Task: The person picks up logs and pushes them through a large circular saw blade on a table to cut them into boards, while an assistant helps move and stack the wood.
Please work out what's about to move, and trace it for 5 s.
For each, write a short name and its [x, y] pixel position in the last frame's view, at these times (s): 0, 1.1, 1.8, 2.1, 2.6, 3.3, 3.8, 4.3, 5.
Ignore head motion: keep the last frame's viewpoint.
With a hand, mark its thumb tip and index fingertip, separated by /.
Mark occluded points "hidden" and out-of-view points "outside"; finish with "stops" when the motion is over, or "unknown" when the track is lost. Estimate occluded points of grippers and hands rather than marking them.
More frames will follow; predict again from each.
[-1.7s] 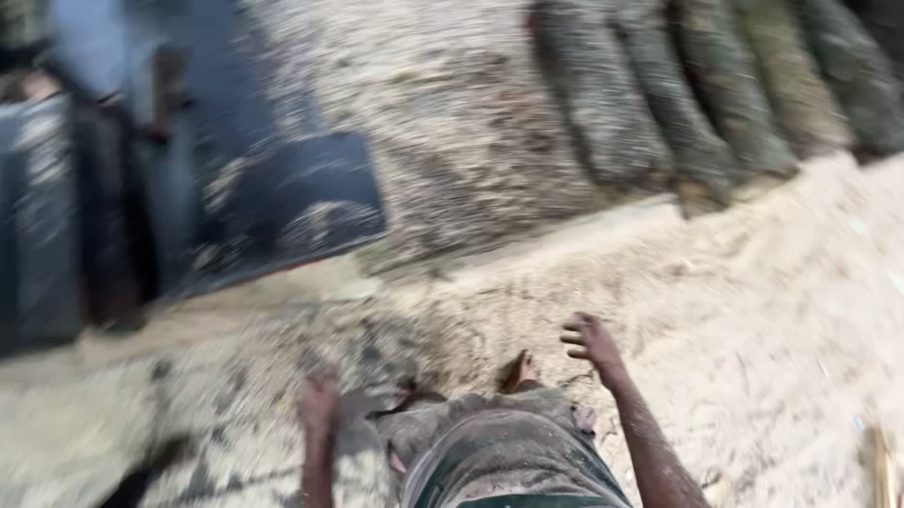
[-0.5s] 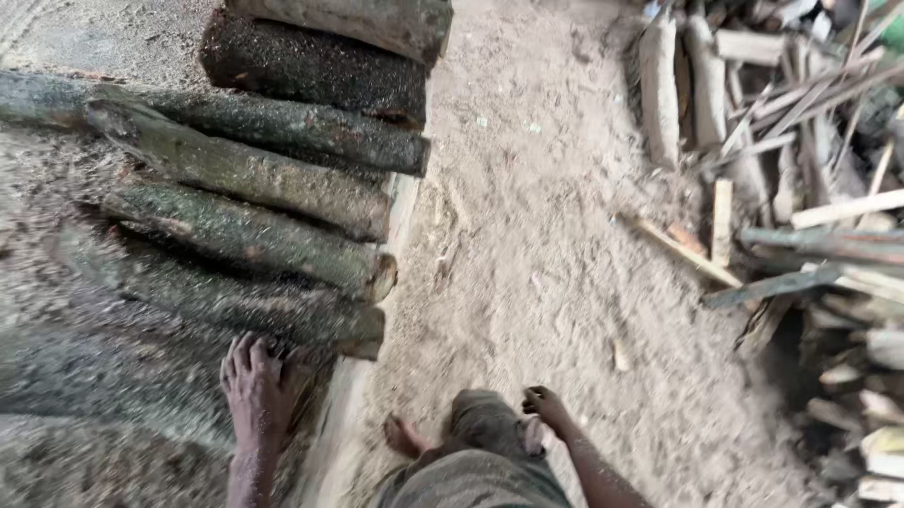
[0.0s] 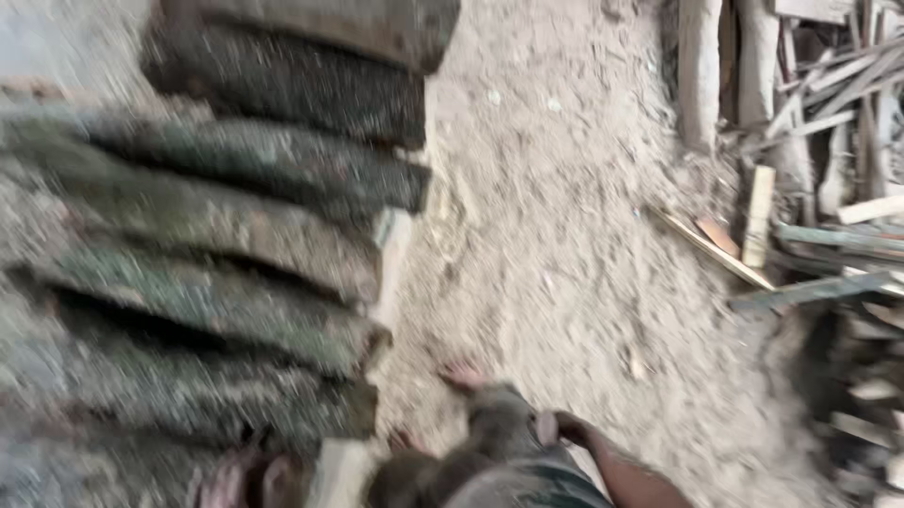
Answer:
short thick log: [113, 473] [202, 327] [167, 369] [151, 390] [178, 434] [213, 481] [250, 438] [235, 468] [202, 405]
left hand: [270, 446]/[242, 438] [278, 426]/[246, 404] [236, 426]/[153, 482] [213, 481]/outside outside outside outside outside [275, 493]/[288, 502]
right hand: [517, 342]/[515, 344] [204, 369]/[256, 315] [213, 401]/[216, 366] [180, 462]/[154, 427] outside/[219, 463] outside/[281, 459] outside/[308, 430] outside/[289, 423] [267, 448]/[272, 378]

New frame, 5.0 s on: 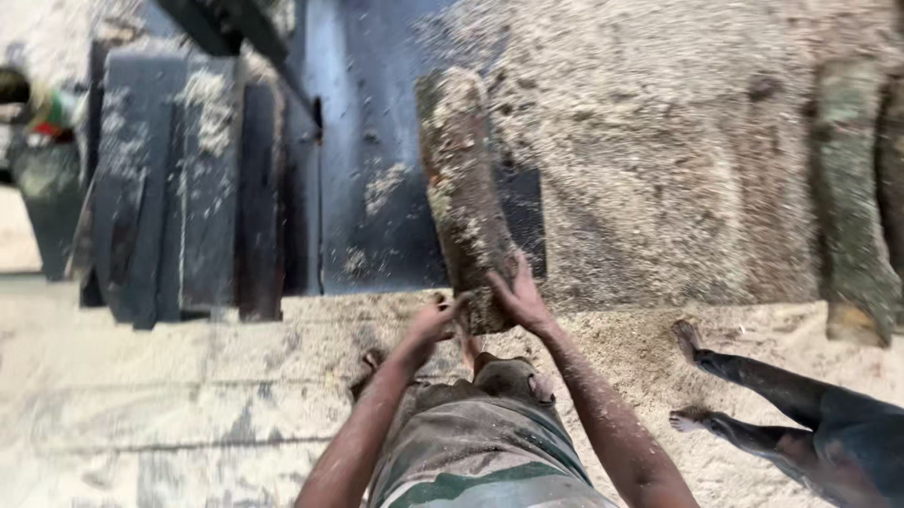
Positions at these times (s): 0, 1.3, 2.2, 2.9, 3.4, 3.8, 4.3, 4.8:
short thick log: [466, 198] [335, 249] [336, 180] [325, 173] [328, 131] [332, 119] [326, 84] [328, 65]
left hand: [467, 301]/[441, 302] [377, 383]/[344, 346] [382, 316]/[351, 297] [368, 258]/[367, 258] [375, 226]/[356, 258] [388, 201]/[350, 232] [370, 147]/[351, 175] [344, 150]/[333, 162]
right hand: [490, 279]/[523, 249] [356, 359]/[411, 300] [358, 287]/[406, 231] [359, 233]/[404, 186] [395, 213]/[422, 202] [399, 184]/[408, 169] [396, 138]/[393, 134] [402, 82]/[411, 77]

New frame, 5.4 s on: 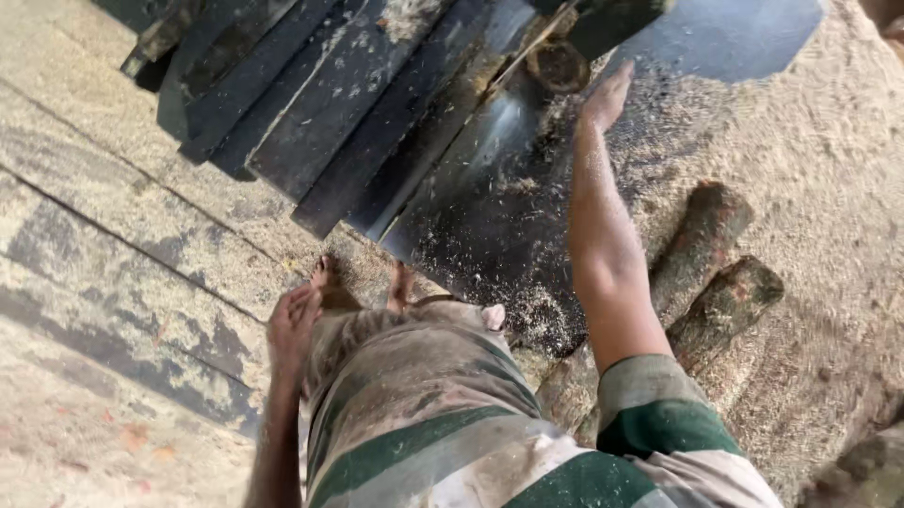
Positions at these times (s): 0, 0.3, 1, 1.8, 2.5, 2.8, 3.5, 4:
short thick log: [565, 56] [610, 46] [610, 46] [445, 292] [476, 222] [499, 163] [525, 135] [534, 104]
left hand: [312, 302]/[307, 296] [308, 319]/[303, 313] [404, 345]/[392, 313] [380, 372]/[350, 328] [425, 329]/[398, 254] [469, 244]/[439, 177] [450, 184]/[466, 152] [483, 170]/[472, 132]
right hand: [611, 80]/[603, 85] [489, 166]/[531, 130] [558, 296]/[554, 288] [403, 372]/[454, 354] [440, 293]/[484, 287] [488, 211]/[524, 208] [527, 167]/[543, 179] [563, 113]/[574, 128]

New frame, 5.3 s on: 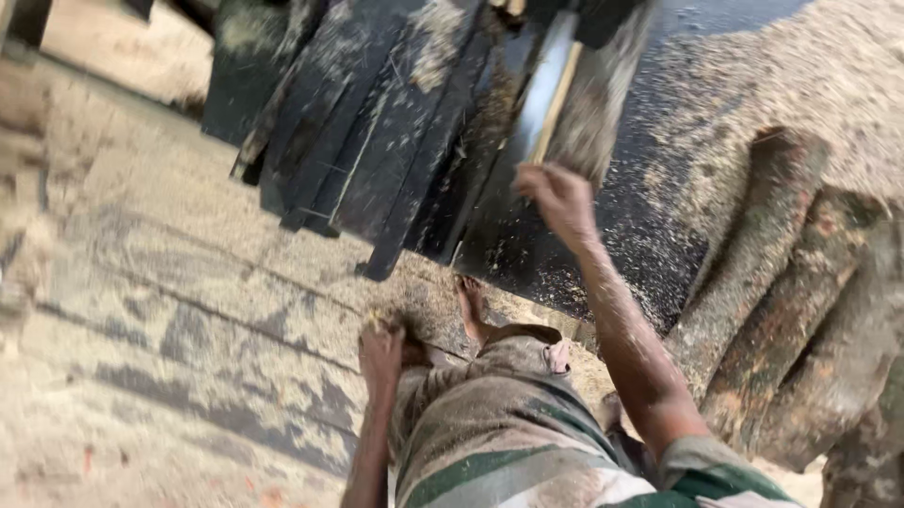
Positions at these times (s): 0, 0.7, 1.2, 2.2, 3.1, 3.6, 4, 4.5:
short thick log: [593, 99] [550, 213] [535, 159] [508, 113] [536, 60] hidden hidden hidden
slender curved mossy log: [742, 261] [742, 261] [742, 261] [742, 261] [742, 261] [747, 242] [723, 282] [685, 283]
left hand: [404, 323]/[374, 317] [481, 317]/[488, 275] [470, 254]/[485, 219] [471, 196]/[470, 160] [497, 102]/[495, 68] [490, 364]/[487, 349] [537, 387]/[528, 360] [632, 426]/[570, 361]
right hand: [536, 178]/[532, 167] [511, 228]/[584, 211] [502, 172]/[571, 165] [520, 172]/[525, 173] [635, 259]/[644, 254] [671, 338]/[751, 321] [643, 336]/[719, 333] [641, 372]/[628, 370]

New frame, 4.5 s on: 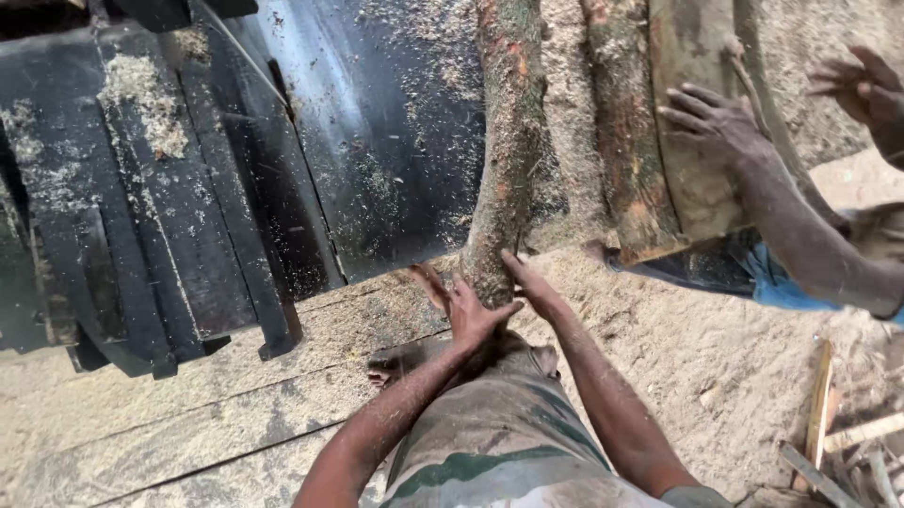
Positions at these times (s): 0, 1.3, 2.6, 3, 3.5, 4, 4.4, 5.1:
slender curved mossy log: [508, 148] [386, 188] [335, 32] [340, 6] [339, 2] [362, 21] outside [412, 54]
left hand: [520, 305]/[451, 272] [463, 350]/[423, 315] [419, 184]/[371, 176] [412, 129]/[358, 124] [403, 95]/[347, 92] [391, 244]/[371, 241] [365, 250]/[347, 250] [375, 282]/[360, 269]
right hand: [505, 254]/[511, 253] [420, 309]/[453, 254] [356, 124]/[391, 80] [356, 63]/[392, 33] [381, 31]/[400, 18] outside outside [478, 109]/[510, 93]

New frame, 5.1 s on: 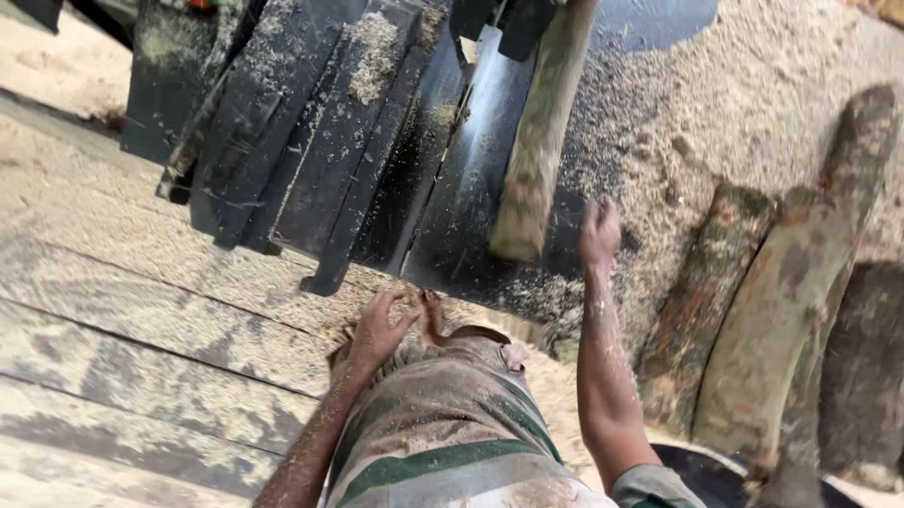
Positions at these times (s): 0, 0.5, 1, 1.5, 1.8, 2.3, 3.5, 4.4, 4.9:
slender curved mossy log: [545, 127] [478, 251] [436, 287] [434, 222] [439, 180] [439, 123] [471, 206] stops
dark saw fence spacer bar: [379, 155] [379, 155] [379, 155] [379, 155] [379, 155] [379, 155] [369, 162] [348, 173] [347, 178]
left hand: [419, 315]/[405, 295] [448, 415]/[432, 356] [422, 468]/[401, 404] [419, 388]/[388, 319] [422, 331]/[392, 269] [433, 218]/[401, 170] [310, 271]/[330, 272] [293, 322]/[302, 323] [357, 303]/[320, 302]
right hand: [588, 200]/[612, 197] [435, 322]/[488, 288] [414, 381]/[455, 343] [416, 298]/[452, 272] [426, 249]/[459, 228] [447, 140]/[475, 131] [451, 144]/[468, 141] [372, 284]/[370, 268] [368, 188]/[379, 167]

